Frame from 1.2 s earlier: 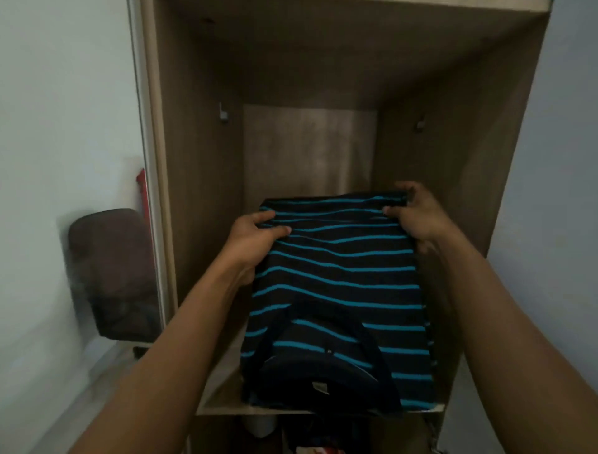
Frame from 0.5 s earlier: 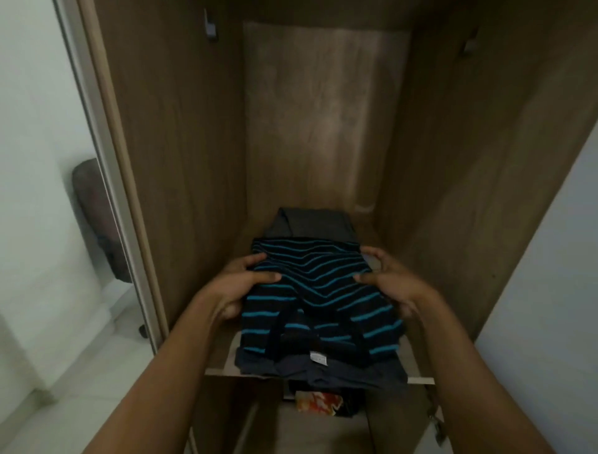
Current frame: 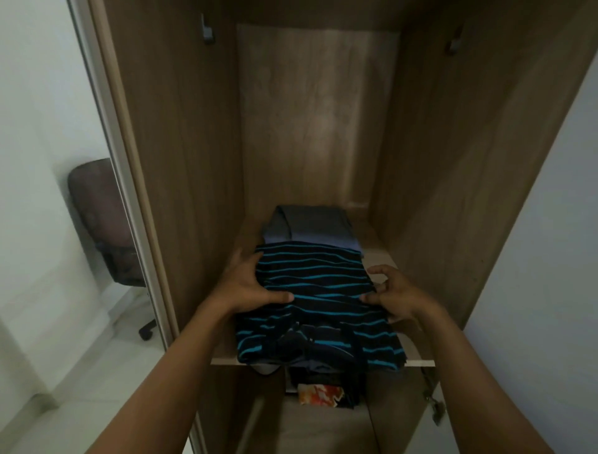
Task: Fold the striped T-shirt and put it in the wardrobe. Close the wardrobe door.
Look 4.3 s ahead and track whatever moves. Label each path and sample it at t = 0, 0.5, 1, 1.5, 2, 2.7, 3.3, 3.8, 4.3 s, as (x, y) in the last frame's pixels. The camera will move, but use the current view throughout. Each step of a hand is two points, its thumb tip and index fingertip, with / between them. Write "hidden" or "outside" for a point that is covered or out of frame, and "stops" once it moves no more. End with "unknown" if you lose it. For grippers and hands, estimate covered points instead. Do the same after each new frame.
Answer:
white wardrobe door: (547, 290) (547, 290) (547, 290) (547, 290) (547, 290) hidden hidden (378, 189) (363, 175)
left hand: (295, 295)/(268, 251) (313, 307)/(299, 277) (310, 313)/(297, 271) (309, 318)/(296, 289) outside unknown
right hand: (358, 296)/(361, 274) (324, 307)/(332, 273) (321, 305)/(331, 275) (335, 316)/(344, 282) outside unknown

